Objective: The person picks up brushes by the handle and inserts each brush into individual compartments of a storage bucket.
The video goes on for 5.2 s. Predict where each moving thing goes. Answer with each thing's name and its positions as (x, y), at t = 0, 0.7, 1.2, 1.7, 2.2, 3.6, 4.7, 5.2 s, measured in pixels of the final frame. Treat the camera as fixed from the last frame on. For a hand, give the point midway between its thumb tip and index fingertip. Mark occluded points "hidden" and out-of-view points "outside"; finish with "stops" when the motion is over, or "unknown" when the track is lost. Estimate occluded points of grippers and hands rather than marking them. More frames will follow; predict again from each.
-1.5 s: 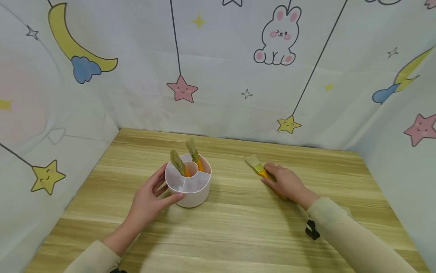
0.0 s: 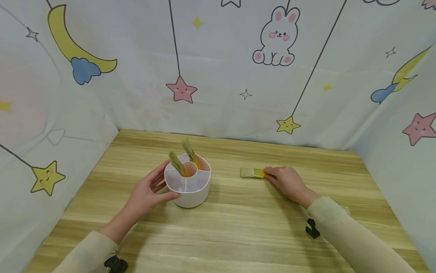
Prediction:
orange-handled paintbrush: (264, 174) (263, 173) (254, 161) (242, 152) (220, 145) (196, 150) (200, 165) (199, 164)
right hand: (260, 176) (260, 171) (251, 162) (237, 151) (216, 145) (194, 150) (198, 167) (197, 168)

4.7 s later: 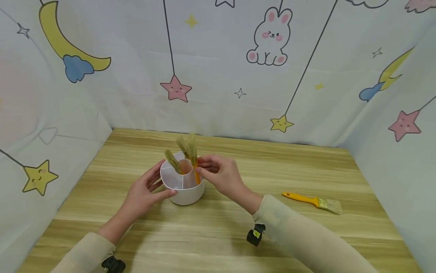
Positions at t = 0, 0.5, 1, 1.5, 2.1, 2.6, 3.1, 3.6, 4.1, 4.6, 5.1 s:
orange-handled paintbrush: (195, 163) (193, 162) (193, 162) (196, 164) (196, 166) (198, 169) (200, 173) (199, 171) (199, 171) (199, 166) (198, 164)
right hand: (193, 166) (191, 166) (192, 165) (195, 165) (197, 165) (201, 166) (206, 165) (218, 162) (231, 166) (243, 170) (256, 171)

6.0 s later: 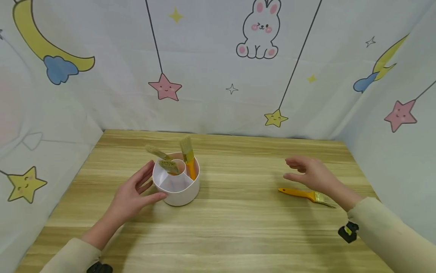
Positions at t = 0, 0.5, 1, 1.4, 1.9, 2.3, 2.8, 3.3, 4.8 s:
orange-handled paintbrush: (310, 195) (310, 195) (307, 194) (305, 192) (288, 185) (275, 182) (270, 178) (271, 177) (258, 182)
right hand: (279, 168) (291, 182) (300, 199) (298, 201) (285, 193) (275, 189) (270, 183) (270, 180) (252, 176)

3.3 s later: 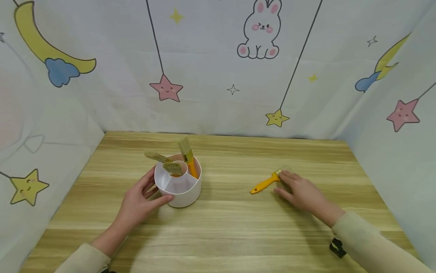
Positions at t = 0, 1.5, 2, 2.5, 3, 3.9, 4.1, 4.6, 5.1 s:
orange-handled paintbrush: (273, 178) (260, 183) (266, 185) (271, 184) (273, 182) stops
right hand: (272, 181) (253, 176) (257, 180) (260, 181) (262, 180) (265, 172) (268, 172) (271, 173) (267, 174)

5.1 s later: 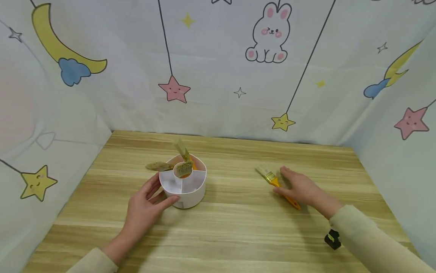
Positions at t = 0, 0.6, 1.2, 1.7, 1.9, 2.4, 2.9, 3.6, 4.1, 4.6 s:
orange-handled paintbrush: (277, 184) (276, 184) (274, 183) (273, 181) (267, 179) (245, 176) (223, 183) (199, 171) (191, 159) (191, 151)
right hand: (272, 178) (271, 182) (271, 183) (270, 180) (264, 179) (243, 176) (220, 183) (198, 174) (189, 159) (188, 152)

